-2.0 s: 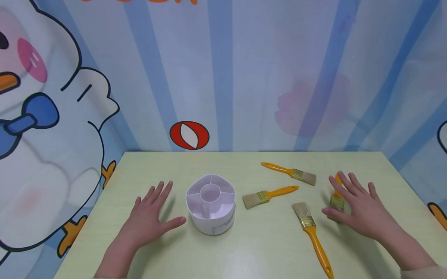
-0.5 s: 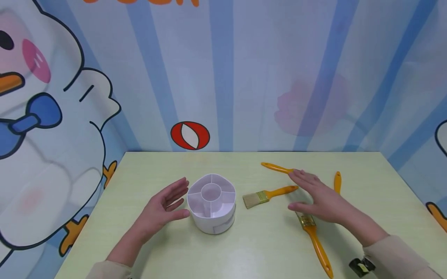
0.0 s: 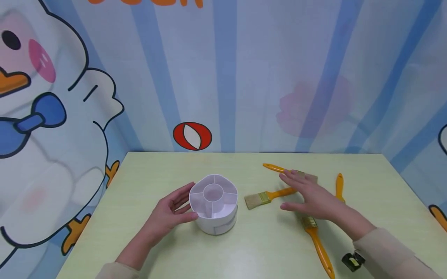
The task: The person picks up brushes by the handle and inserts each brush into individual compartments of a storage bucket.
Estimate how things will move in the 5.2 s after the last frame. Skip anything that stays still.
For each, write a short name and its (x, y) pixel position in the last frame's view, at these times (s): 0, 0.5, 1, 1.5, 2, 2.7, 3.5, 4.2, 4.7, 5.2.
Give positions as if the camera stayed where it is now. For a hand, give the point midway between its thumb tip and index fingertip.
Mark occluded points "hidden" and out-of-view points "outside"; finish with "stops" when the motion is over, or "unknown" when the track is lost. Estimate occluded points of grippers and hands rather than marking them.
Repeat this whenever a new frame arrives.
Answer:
paintbrush with orange handle: (271, 196) (271, 196) (271, 196) (271, 196) (269, 196) (267, 196) (262, 179) (242, 160) (229, 153) (225, 162)
right hand: (275, 187) (269, 187) (267, 189) (264, 193) (266, 192) (264, 191) (261, 178) (240, 159) (229, 152) (225, 161)

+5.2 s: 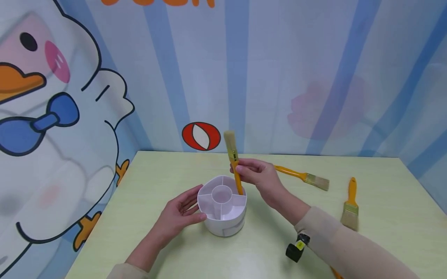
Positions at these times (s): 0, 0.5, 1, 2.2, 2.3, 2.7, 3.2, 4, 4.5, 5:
paintbrush with orange handle: (234, 163) (232, 171) (226, 176) (230, 182) stops
paintbrush with orange handle: (303, 177) (303, 177) (303, 177) (303, 177) (303, 177) (303, 177) (303, 177) (292, 172) (282, 180) (281, 193)
right hand: (234, 162) (233, 170) (227, 175) (255, 160) (259, 159) (276, 163) (283, 170) (281, 177) (275, 186) (275, 197)

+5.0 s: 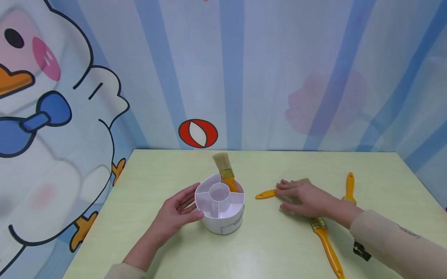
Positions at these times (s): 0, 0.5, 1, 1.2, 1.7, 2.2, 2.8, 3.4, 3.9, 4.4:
right hand: (273, 194) (270, 194) (274, 194) (274, 193) (274, 192) (264, 197) (276, 198) (284, 192) (283, 189) (279, 186)

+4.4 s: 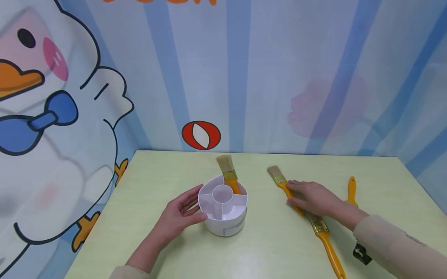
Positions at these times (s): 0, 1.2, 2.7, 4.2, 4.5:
paintbrush with orange handle: (284, 187) (273, 186) (268, 180) (233, 156) (228, 163)
right hand: (282, 189) (271, 186) (268, 179) (232, 162) (229, 167)

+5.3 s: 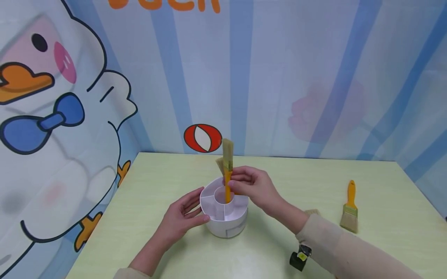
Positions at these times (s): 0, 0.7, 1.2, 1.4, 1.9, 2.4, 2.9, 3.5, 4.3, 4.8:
paintbrush with orange handle: (228, 174) (216, 180) (212, 186) (216, 192) (220, 196) stops
paintbrush with orange handle: (312, 212) (312, 212) (312, 212) (312, 212) (312, 212) (312, 212) (312, 212) (312, 212) (323, 239) (315, 227)
right hand: (228, 176) (219, 182) (216, 184) (219, 182) (246, 178) (267, 182) (281, 188) (291, 203) (307, 223) (301, 210)

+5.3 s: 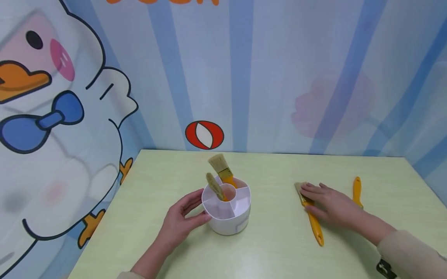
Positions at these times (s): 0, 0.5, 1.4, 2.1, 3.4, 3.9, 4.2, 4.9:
paintbrush with orange handle: (309, 209) (306, 205) (303, 203) (304, 201) (304, 192) stops
right hand: (295, 195) (293, 191) (291, 190) (293, 194) (296, 186) (294, 188) (291, 188) (264, 194)

